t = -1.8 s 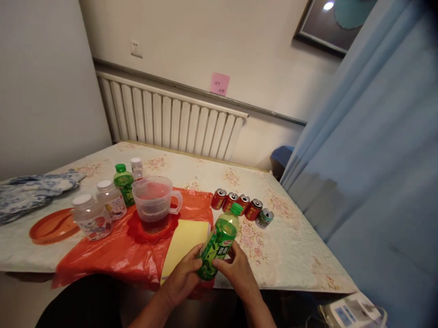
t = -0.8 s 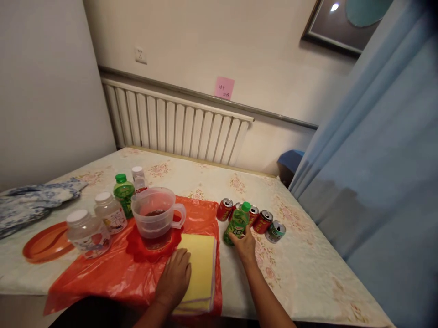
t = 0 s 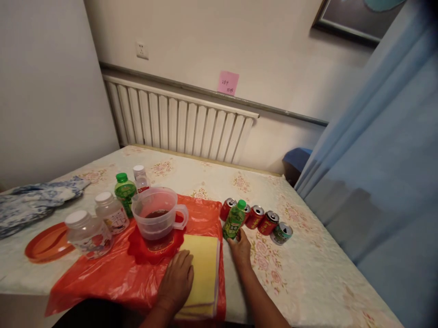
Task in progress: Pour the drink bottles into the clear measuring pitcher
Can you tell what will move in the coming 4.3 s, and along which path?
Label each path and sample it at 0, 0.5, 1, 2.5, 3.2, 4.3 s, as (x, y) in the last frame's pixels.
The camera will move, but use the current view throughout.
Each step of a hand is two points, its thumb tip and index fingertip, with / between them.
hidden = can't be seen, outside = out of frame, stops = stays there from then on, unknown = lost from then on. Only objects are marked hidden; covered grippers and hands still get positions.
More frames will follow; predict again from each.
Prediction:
clear bottle with pink fruit label: (89, 235) (89, 235) (89, 235) (83, 237) (71, 244) (181, 312)
white bottle cap: (76, 217) (76, 217) (76, 217) (76, 221) (52, 222) (192, 264)
left hand: (188, 266)/(193, 256) (189, 266)/(193, 257) (188, 266)/(193, 257) (100, 238)/(65, 234) (85, 248)/(64, 247) outside/(185, 281)
right hand: (229, 236)/(235, 226) (228, 234)/(235, 224) (227, 233)/(234, 223) (234, 252)/(234, 245) (235, 252)/(235, 245) (186, 311)/(194, 264)

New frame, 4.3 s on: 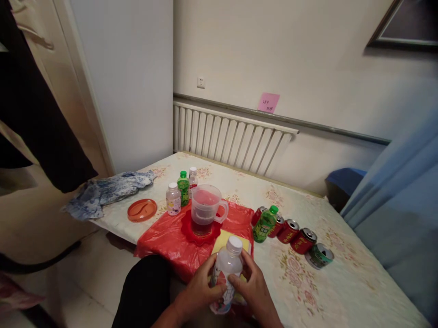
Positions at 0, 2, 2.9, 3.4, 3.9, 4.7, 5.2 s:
clear measuring pitcher: (205, 208) (205, 208) (205, 208) (202, 208) (216, 196) (238, 232) (252, 244)
clear bottle with pink fruit label: (226, 275) (209, 316) (198, 288) (191, 290) (188, 287) (197, 281) (210, 260)
left hand: (227, 286)/(229, 255) (214, 323)/(224, 297) (197, 300)/(207, 270) (188, 304)/(200, 272) (194, 294)/(198, 264) (204, 293)/(202, 259) (212, 276)/(211, 245)
right hand: (230, 274)/(235, 246) (235, 282)/(230, 275) (230, 212)/(228, 210) (221, 201)/(223, 210) (239, 188)/(241, 198) (264, 208)/(270, 226) unknown

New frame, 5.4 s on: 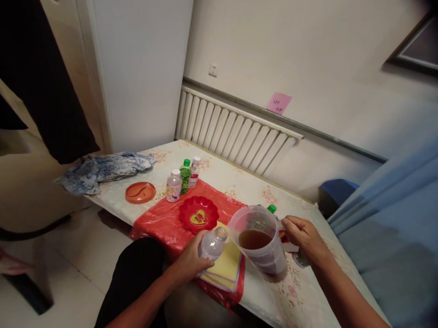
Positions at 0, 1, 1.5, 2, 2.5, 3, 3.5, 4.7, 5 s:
clear measuring pitcher: (259, 242) (268, 248) (269, 248) (269, 248) (269, 249) (268, 248) (266, 248) (226, 203) (220, 196)
clear bottle with pink fruit label: (211, 247) (216, 250) (217, 251) (216, 252) (216, 253) (216, 254) (215, 255) (207, 253) (205, 254)
left hand: (211, 263)/(212, 234) (211, 268)/(215, 236) (211, 269)/(214, 237) (210, 270)/(214, 238) (210, 271)/(214, 238) (210, 272)/(213, 239) (209, 272)/(213, 240) (204, 272)/(207, 240) (202, 273)/(204, 241)

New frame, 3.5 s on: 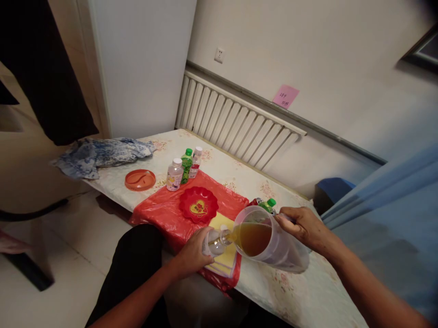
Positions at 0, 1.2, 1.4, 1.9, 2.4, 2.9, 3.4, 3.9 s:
clear measuring pitcher: (269, 239) (229, 194) (223, 188) (206, 190) stops
clear bottle with pink fruit label: (215, 243) (207, 241) (204, 242) (203, 243) (203, 242) (209, 245) (224, 252) (228, 255)
white bottle cap: hidden hidden (223, 227) (223, 227) (223, 227) (228, 224) (246, 240) (249, 242)
left hand: (208, 259)/(213, 229) (203, 259)/(207, 229) (202, 259)/(204, 230) (203, 260)/(204, 231) (204, 260)/(204, 230) (207, 263)/(211, 232) (224, 271)/(227, 242) (227, 273)/(231, 243)

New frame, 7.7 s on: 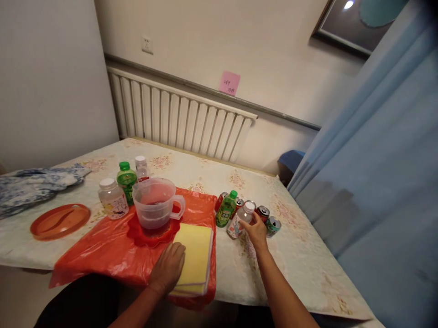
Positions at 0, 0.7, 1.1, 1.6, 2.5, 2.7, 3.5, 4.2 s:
right hand: (241, 219)/(248, 211) (235, 231)/(242, 221) (234, 231)/(239, 225) (232, 229)/(238, 225) stops

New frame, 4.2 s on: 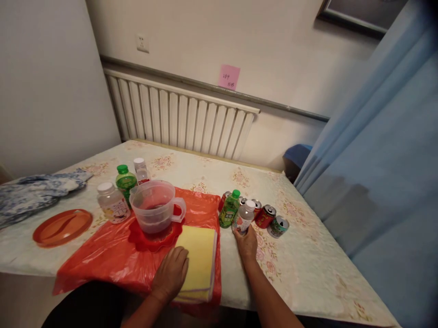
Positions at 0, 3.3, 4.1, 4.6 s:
clear bottle with pink fruit label: (244, 218) hidden (187, 216) (187, 216)
white bottle cap: (250, 204) (179, 207) stops
clear bottle with yellow fruit label: (114, 203) (187, 257) (164, 271) (160, 278)
white bottle cap: (105, 187) hidden hidden (198, 239)
left hand: (186, 258)/(190, 254) (182, 247)/(190, 255) (166, 287)/(189, 262) (155, 296)/(183, 270)
right hand: (237, 228)/(243, 225) (178, 233)/(184, 228) (187, 240)/(191, 236) (196, 244)/(195, 237)

